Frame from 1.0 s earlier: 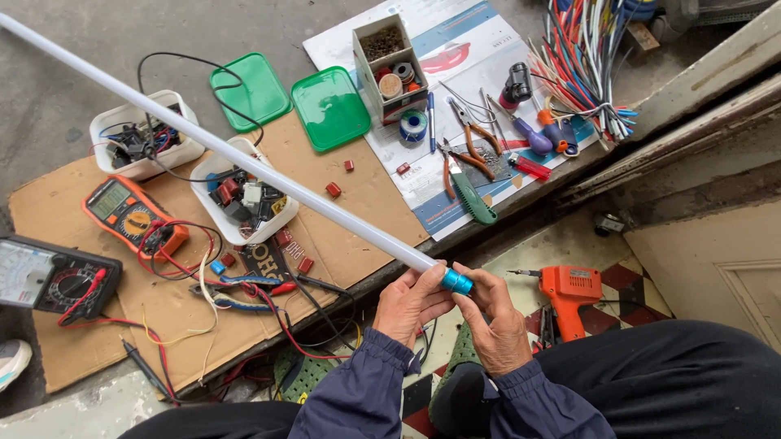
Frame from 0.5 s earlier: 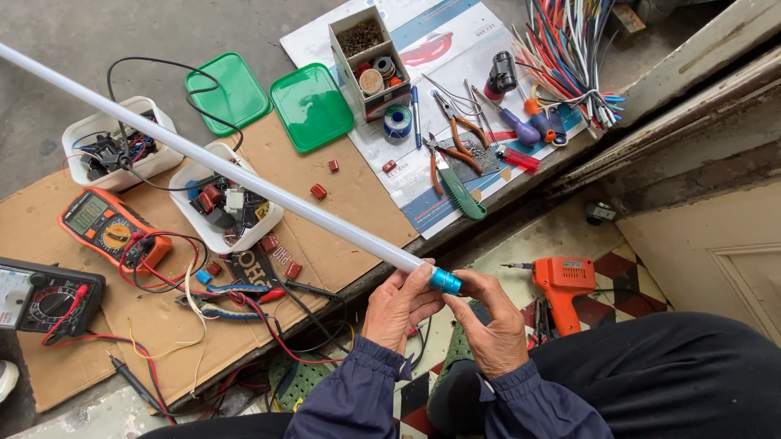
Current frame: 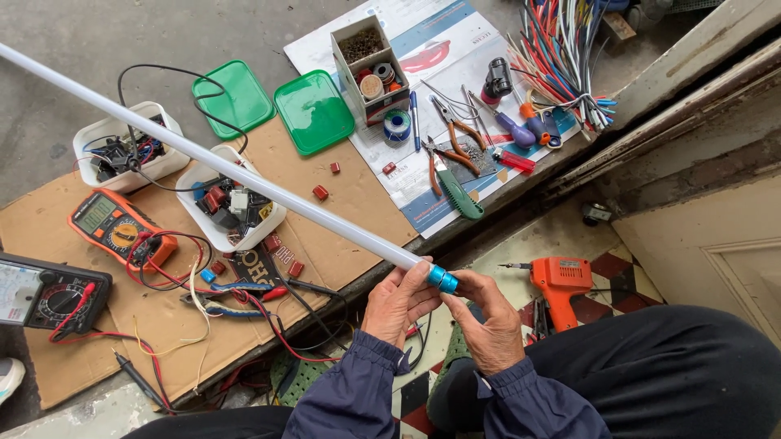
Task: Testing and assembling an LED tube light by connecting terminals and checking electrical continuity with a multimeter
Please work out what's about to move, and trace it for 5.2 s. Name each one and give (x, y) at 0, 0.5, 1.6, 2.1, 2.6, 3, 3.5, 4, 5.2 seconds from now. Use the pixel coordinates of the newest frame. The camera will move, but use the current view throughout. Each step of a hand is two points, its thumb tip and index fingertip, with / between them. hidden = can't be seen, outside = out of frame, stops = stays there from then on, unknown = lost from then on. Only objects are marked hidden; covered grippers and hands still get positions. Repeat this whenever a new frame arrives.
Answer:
white LED tube with blue end cap: (227, 169) (218, 166) (216, 168) (225, 172) (235, 179) (243, 182) (250, 188) (252, 191) (262, 200)
left hand: (424, 266)/(432, 259) (425, 268)/(431, 261) (427, 265)/(424, 266) (434, 259)/(420, 278) (431, 261)/(415, 289) (434, 261)/(417, 302) (433, 263)/(418, 298) (435, 260)/(417, 295) (380, 249)/(364, 251)
right hand: (445, 299)/(453, 276) (445, 297)/(454, 275) (446, 296)/(449, 275) (445, 288)/(440, 270) (448, 287)/(439, 278) (449, 288)/(437, 283) (447, 290)/(437, 286) (440, 285)/(431, 284) (426, 286)/(422, 303)

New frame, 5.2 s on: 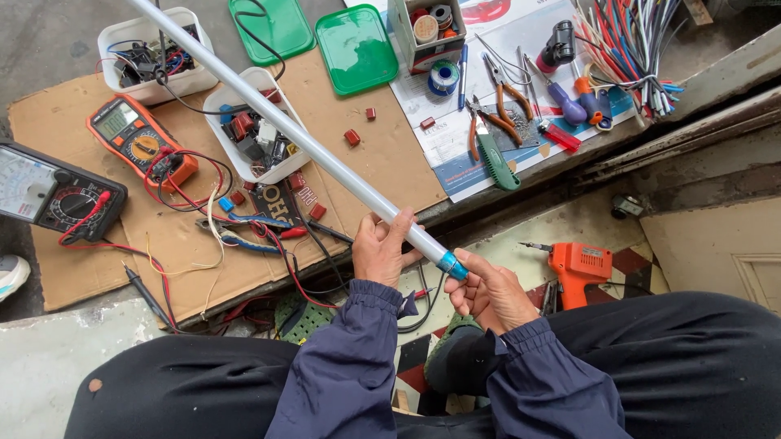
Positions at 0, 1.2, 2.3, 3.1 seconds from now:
white LED tube with blue end cap: (300, 138) (300, 141) (292, 133) (249, 125)
right hand: (457, 254)/(448, 271) (476, 266)/(463, 252) (462, 270)/(464, 249) (463, 276)/(467, 250)

